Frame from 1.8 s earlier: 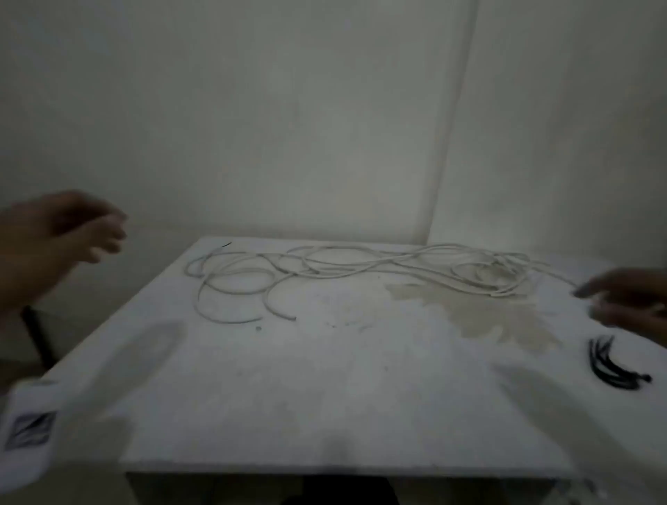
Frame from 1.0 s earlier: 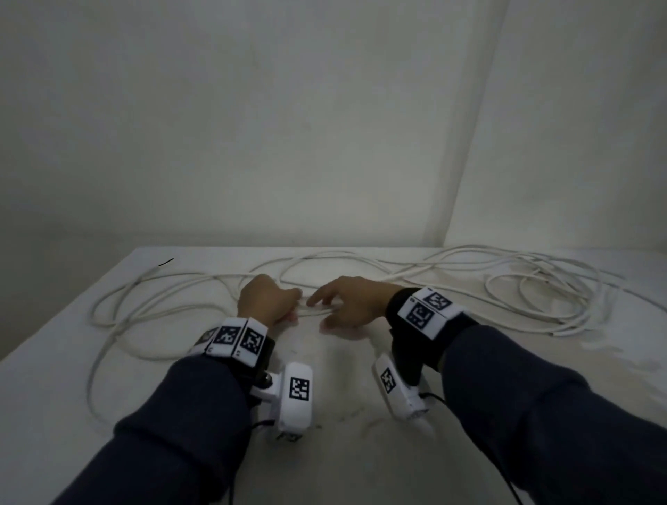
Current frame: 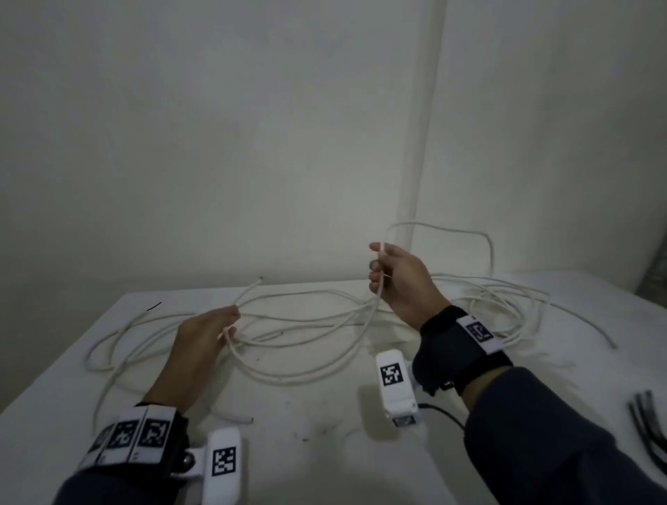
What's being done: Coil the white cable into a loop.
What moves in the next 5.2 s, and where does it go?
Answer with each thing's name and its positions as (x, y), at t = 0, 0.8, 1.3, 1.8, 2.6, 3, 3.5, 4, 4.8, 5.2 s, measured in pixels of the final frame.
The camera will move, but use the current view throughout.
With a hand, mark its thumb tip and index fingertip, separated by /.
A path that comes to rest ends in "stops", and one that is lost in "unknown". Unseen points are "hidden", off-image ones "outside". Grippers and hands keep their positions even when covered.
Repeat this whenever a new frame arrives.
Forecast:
white cable: (360, 335) (357, 372) (294, 389) (305, 436) (333, 401) (303, 388) (294, 410) (301, 449) (322, 437) (328, 446)
left hand: (230, 317)/(238, 308) (330, 380)/(352, 407) (208, 367)/(209, 368) (244, 364)/(224, 325) (268, 274)/(253, 272) (325, 374)/(336, 413) (264, 361)/(275, 350) (285, 366)/(297, 353) (306, 374)/(310, 353) (318, 388)/(326, 368)
right hand: (379, 256)/(369, 250) (361, 364)/(364, 357) (440, 345)/(437, 342) (424, 348)/(415, 339) (435, 338)/(431, 334) (411, 338)/(410, 339) (387, 353)/(384, 353) (347, 366)/(354, 375) (318, 390)/(323, 369) (315, 416)/(332, 407)

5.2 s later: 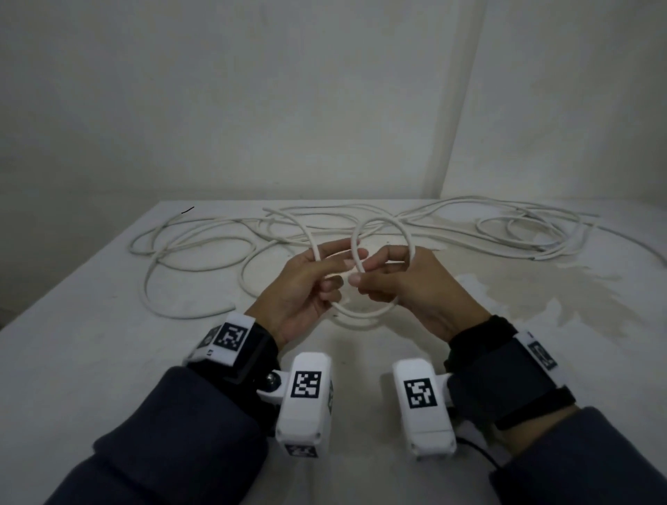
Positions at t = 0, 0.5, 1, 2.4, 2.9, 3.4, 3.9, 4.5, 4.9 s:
white cable: (360, 312) (356, 259) (372, 264) (361, 287) (354, 274) (355, 273) (385, 233) (378, 234) (348, 263)
left hand: (351, 264)/(359, 246) (333, 245)/(343, 242) (363, 267)/(374, 264) (363, 244)/(364, 241) (345, 231)/(348, 241) (328, 234)/(336, 243) (356, 250)/(375, 304) (348, 258)/(341, 244) (311, 233)/(315, 215)
right hand: (348, 285)/(366, 275) (372, 259)/(378, 256) (404, 228)/(389, 232) (364, 284)/(367, 245) (354, 266)/(359, 280) (357, 243)/(347, 266) (415, 203)/(403, 218) (415, 204)/(400, 213) (386, 229)/(364, 239)

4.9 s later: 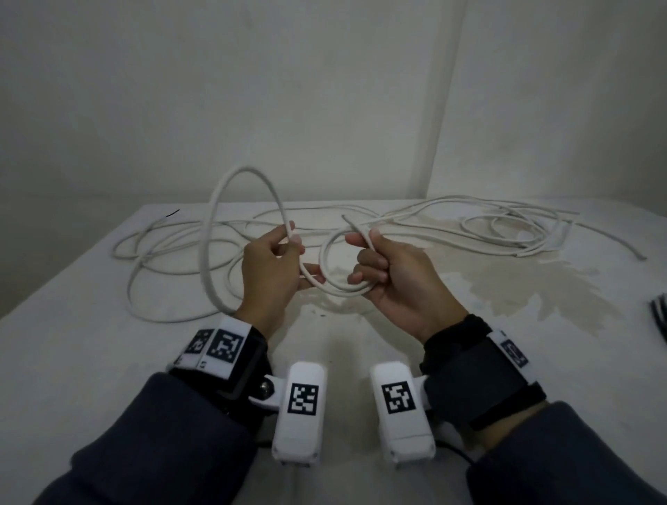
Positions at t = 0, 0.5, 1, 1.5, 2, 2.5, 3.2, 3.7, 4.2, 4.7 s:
white cable: (333, 262) (354, 271) (355, 280) (350, 284) (305, 274) (299, 260) (329, 264) (330, 265) (346, 270) (380, 240)
left hand: (295, 233)/(299, 216) (315, 239)/(322, 241) (330, 251)/(345, 241) (339, 239)/(351, 246) (281, 227)/(295, 237) (266, 209)/(286, 215) (292, 220)/(315, 227) (297, 227)/(313, 245) (318, 234)/(337, 235) (327, 253)/(343, 263)
right hand: (370, 228)/(348, 238) (363, 255)/(373, 255) (358, 257)/(364, 257) (349, 253)/(350, 258) (400, 225)/(380, 238) (330, 295)/(336, 284) (329, 310)/(326, 271) (338, 295)/(334, 260) (370, 226)/(368, 250) (421, 219)/(411, 239)

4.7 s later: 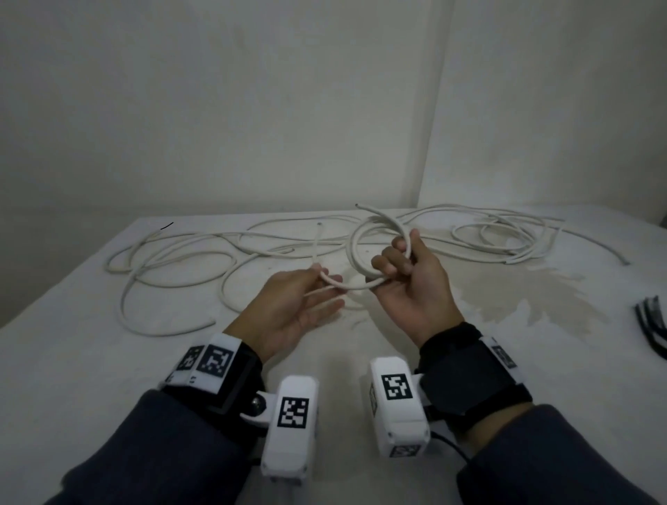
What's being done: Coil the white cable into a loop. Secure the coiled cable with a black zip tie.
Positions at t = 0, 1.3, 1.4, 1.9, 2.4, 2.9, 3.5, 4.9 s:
white cable: (373, 250) (336, 286) (338, 288) (322, 287) (339, 291) (343, 301) (355, 306) (428, 303)
left hand: (321, 264)/(337, 273) (327, 256)/(318, 269) (330, 258)/(322, 267) (305, 248)/(292, 260) (320, 258)/(324, 264) (329, 264)/(324, 273) (351, 261)/(349, 278) (423, 260)/(422, 279)
right hand: (412, 230)/(403, 250) (351, 245)/(344, 232) (355, 245)/(355, 250) (336, 253)/(327, 254) (344, 266)/(344, 253) (349, 278)/(351, 274) (364, 285)/(367, 278) (650, 293)/(642, 284)

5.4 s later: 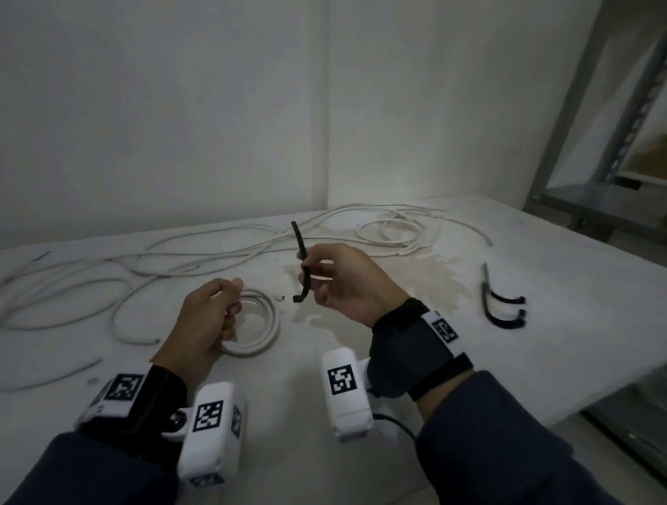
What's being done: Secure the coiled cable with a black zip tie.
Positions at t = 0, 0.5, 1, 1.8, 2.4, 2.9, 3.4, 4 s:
white cable: (248, 322) (198, 322) (206, 331) (214, 333) (210, 329) (207, 329) stops
black zip tie: (303, 262) (215, 278) (208, 286) (220, 275) (223, 290) (217, 299) stops
left hand: (239, 280)/(234, 297) (186, 282)/(180, 299) (193, 288)/(201, 300) (200, 291)/(205, 293) (193, 285)/(197, 285) (199, 280)/(200, 286) (199, 282)/(202, 288) (199, 276)/(199, 284)
right hand: (307, 265)/(302, 259) (211, 271)/(214, 271) (202, 312)/(204, 304) (210, 300)/(212, 293) (216, 256)/(202, 245) (214, 283)/(194, 273) (217, 284)/(196, 277) (213, 277)/(197, 274)

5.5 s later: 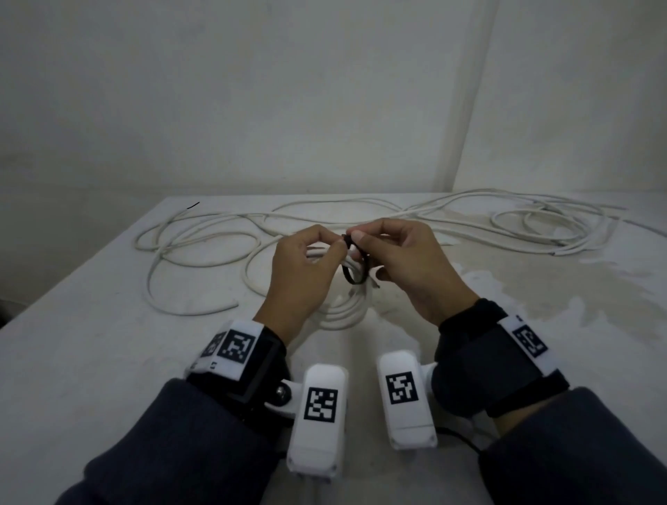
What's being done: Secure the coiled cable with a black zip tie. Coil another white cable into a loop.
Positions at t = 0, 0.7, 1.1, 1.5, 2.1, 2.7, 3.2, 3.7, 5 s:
white cable: (339, 295) (341, 298) (338, 296) (346, 304) (361, 316) (347, 305) (370, 305) (364, 299) outside
black zip tie: (355, 260) (352, 252) (347, 253) (350, 254) (383, 251) (358, 241) (363, 241) (376, 232) outside
left hand: (340, 241)/(345, 250) (339, 238)/(351, 243) (336, 236)/(346, 244) (338, 241)/(352, 250) (366, 250)/(372, 270) (341, 248)/(351, 268) (352, 260)/(367, 268) (372, 247)/(366, 264) (565, 267)/(559, 253)
right hand: (354, 236)/(346, 236) (348, 251)/(350, 237) (341, 264)/(345, 233) (345, 260)/(353, 253) (383, 223)/(390, 226) (366, 223)/(370, 222) (356, 252)/(357, 242) (368, 232)/(370, 240) outside

